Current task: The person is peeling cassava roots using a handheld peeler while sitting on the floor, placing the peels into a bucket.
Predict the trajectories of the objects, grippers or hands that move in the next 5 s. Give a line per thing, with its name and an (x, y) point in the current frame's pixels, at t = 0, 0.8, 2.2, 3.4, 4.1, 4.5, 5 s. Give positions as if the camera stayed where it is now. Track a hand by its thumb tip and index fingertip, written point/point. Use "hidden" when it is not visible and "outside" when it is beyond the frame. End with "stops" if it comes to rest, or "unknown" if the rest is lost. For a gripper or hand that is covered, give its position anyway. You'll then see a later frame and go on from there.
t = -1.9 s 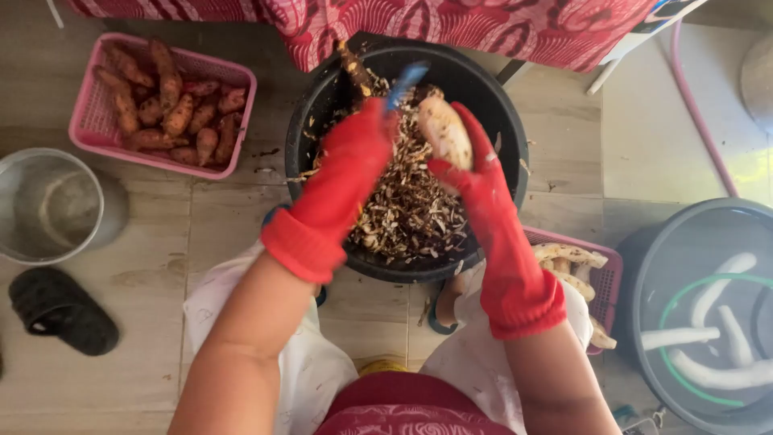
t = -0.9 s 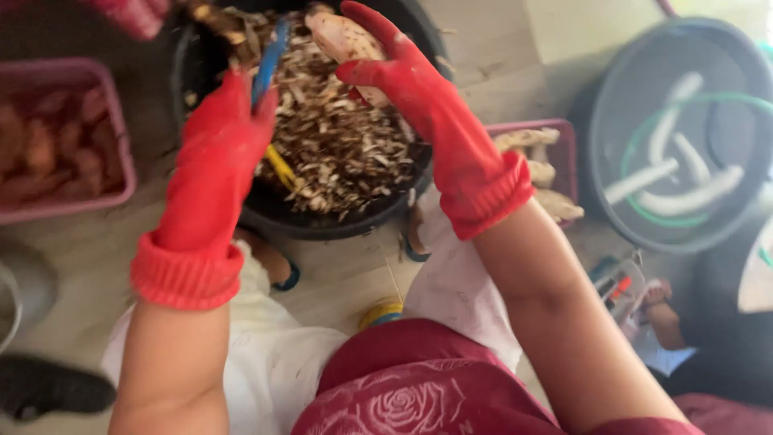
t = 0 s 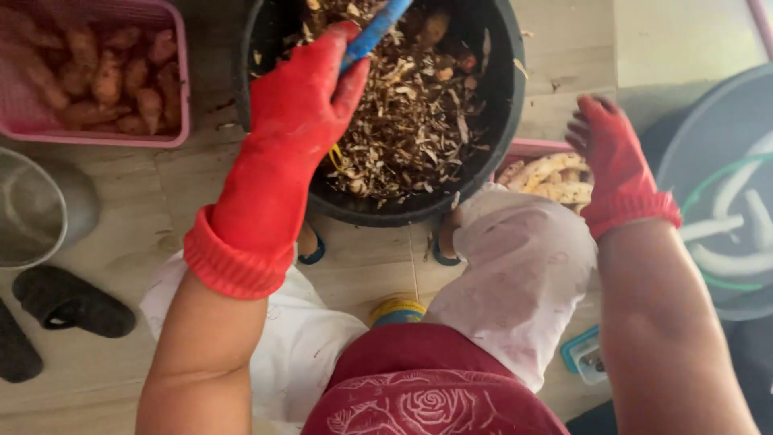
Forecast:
blue handheld peeler: (374, 31) (349, 59) outside (323, 21) (440, 123) (365, 29) (359, 25)
long thick cassava root: hidden hidden (430, 73) (418, 88) (422, 88) (418, 98) (428, 89)
left hand: (361, 67)/(350, 30) (324, 91)/(324, 62) (318, 25)/(325, 17) (329, 55)/(332, 67) (411, 143)/(419, 159) (361, 64)/(356, 70) (354, 62)/(361, 67)
right hand: (589, 101)/(582, 98) (446, 103)/(453, 118) (477, 48)/(422, 89) (447, 110)/(432, 109) (490, 84)/(452, 110) (459, 76)/(421, 113) (483, 81)/(447, 76)

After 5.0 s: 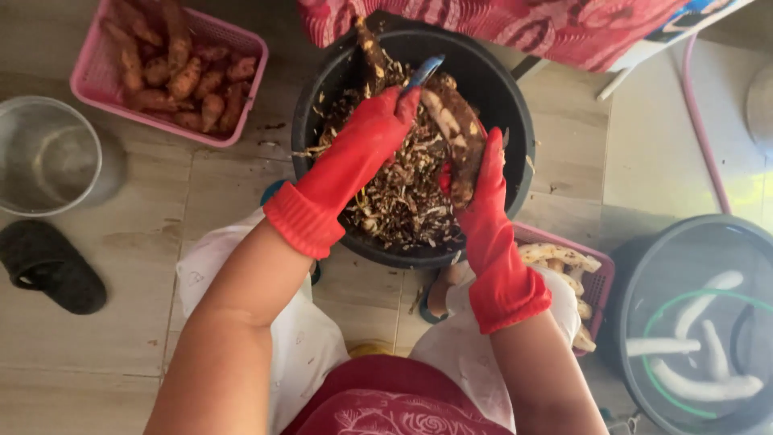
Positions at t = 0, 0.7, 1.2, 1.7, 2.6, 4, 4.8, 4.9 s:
blue handheld peeler: (422, 75) (416, 74) (449, 101) (467, 120) (426, 100) (408, 71) (419, 79) (399, 84)
left hand: (413, 98)/(411, 106) (411, 92)/(410, 104) (431, 117)/(431, 134) (454, 144)/(442, 153) (419, 124)/(407, 127) (404, 94)/(398, 111) (411, 102)/(409, 115) (392, 106)/(394, 123)
right hand: (504, 134)/(473, 129) (492, 129)/(473, 107) (486, 135)/(466, 111) (489, 127)/(469, 109) (480, 139)/(463, 113) (427, 175)/(461, 122) (430, 187)/(465, 125) (430, 179)/(465, 122)

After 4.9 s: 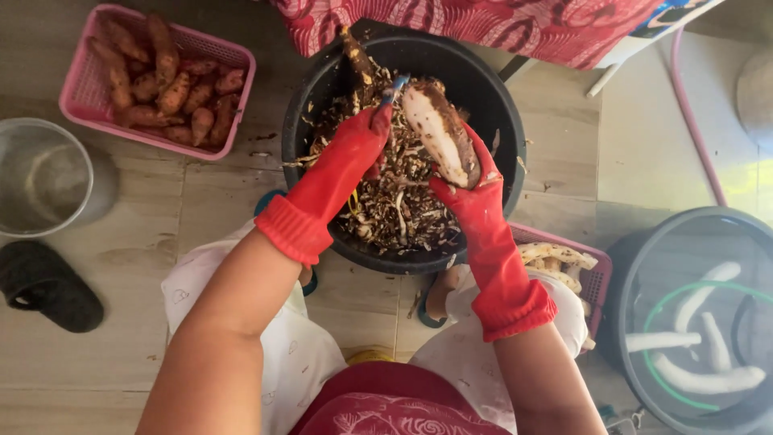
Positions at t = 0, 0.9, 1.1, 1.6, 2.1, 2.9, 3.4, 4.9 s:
blue handheld peeler: (393, 92) (402, 103) (439, 109) (376, 76) (464, 157) (376, 94) (439, 146) (403, 111)
long thick cassava root: (441, 135) (437, 150) (449, 146) (432, 151) (453, 131) (419, 153) (435, 149) (475, 146)
left hand: (385, 113)/(389, 130) (389, 120)/(383, 137) (426, 133)/(416, 144) (371, 106)/(367, 110) (448, 173)/(434, 160) (366, 124)/(362, 117) (422, 160)/(412, 153) (397, 131)/(389, 137)
right hand: (426, 184)/(459, 126) (429, 197)/(445, 157) (435, 184)/(453, 145) (427, 195)/(440, 146) (431, 176)/(458, 131) (426, 197)/(436, 143) (440, 187)/(449, 145) (526, 137)/(515, 140)

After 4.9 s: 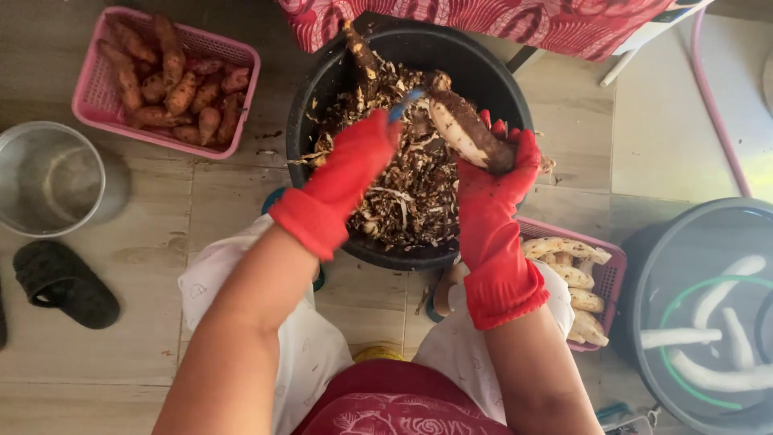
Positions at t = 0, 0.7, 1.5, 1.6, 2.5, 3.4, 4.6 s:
blue handheld peeler: (405, 105) (403, 82) (468, 139) (430, 113) (469, 142) (397, 114) (391, 87)
long thick cassava root: (478, 140) (487, 146) (489, 148) (485, 150) (489, 143) (460, 144) (443, 162)
left hand: (398, 125)/(391, 132) (398, 108)/(396, 117) (459, 163)/(443, 163) (425, 146)/(416, 148) (454, 168)/(448, 164) (409, 100)/(410, 119) (384, 108)/(372, 113)
right hand: (532, 130)/(520, 133) (523, 134)/(514, 140) (504, 141)/(513, 144) (505, 136)/(516, 137) (482, 141)/(500, 139) (453, 154)/(476, 154) (429, 186)/(445, 134)

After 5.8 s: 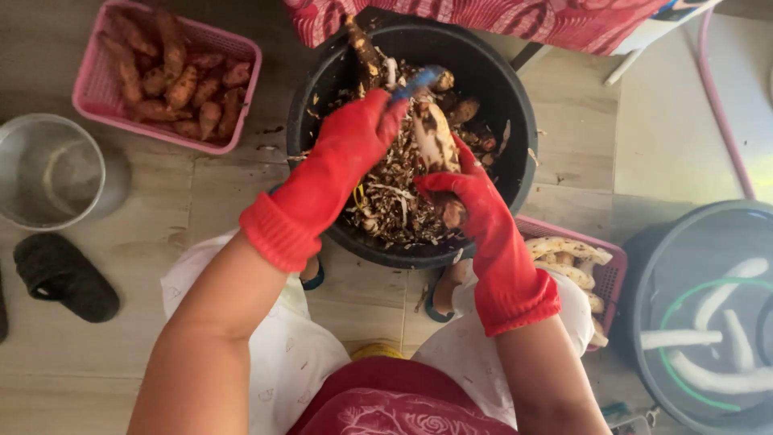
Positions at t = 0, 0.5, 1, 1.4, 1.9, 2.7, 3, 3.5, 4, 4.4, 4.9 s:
blue handheld peeler: (413, 86) (410, 91) (428, 117) (391, 89) (396, 88) (377, 54) (423, 95) (424, 94) (420, 122) (380, 54) (434, 106)
long thick cassava root: (440, 155) (440, 153) (442, 155) (430, 167) (444, 145) (414, 155) (445, 139) (437, 145) (433, 154) (429, 154) (449, 147)
left hand: (405, 114)/(393, 115) (394, 119)/(385, 117) (410, 138)/(402, 135) (389, 100)/(377, 115) (391, 115)/(382, 105) (404, 88)/(399, 76) (408, 120)/(392, 128) (417, 113)/(401, 118) (402, 132)/(389, 131) (371, 71)/(365, 94) (416, 129)/(417, 130)
right hand: (424, 184)/(442, 136) (413, 184)/(439, 128) (423, 178)/(440, 131) (410, 198)/(427, 137) (424, 173)/(449, 117) (441, 151)/(423, 134) (442, 154)/(461, 126) (427, 163)/(446, 135) (416, 174)/(442, 135) (419, 188)/(440, 137) (435, 160)/(448, 136)

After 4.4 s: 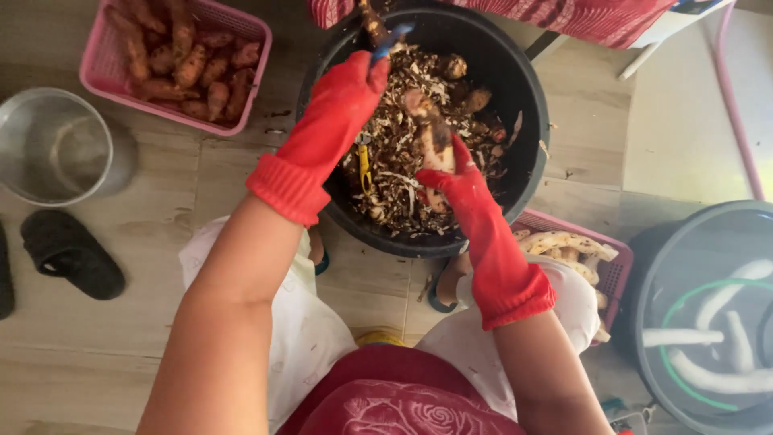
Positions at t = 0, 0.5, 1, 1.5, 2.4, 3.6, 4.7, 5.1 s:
blue handheld peeler: (388, 43) (442, 97) (390, 65) (439, 109) (451, 143) (449, 116) (400, 97) (466, 125)
long thick cassava root: (435, 147) (455, 140) (429, 154) (448, 150) (450, 151) (455, 145) (435, 151) (460, 144)
left hand: (379, 61)/(372, 84) (423, 121)/(423, 122) (394, 88)/(375, 99) (421, 128)/(413, 129) (435, 158)/(427, 148) (434, 140)/(419, 143) (396, 110)/(397, 117) (443, 143)/(440, 132)
right hand: (423, 181)/(446, 130) (440, 153)/(454, 129) (414, 181)/(434, 136) (427, 177)/(457, 127) (426, 171)/(447, 144) (427, 172)/(461, 125) (423, 184)/(441, 131) (449, 147)/(472, 120)

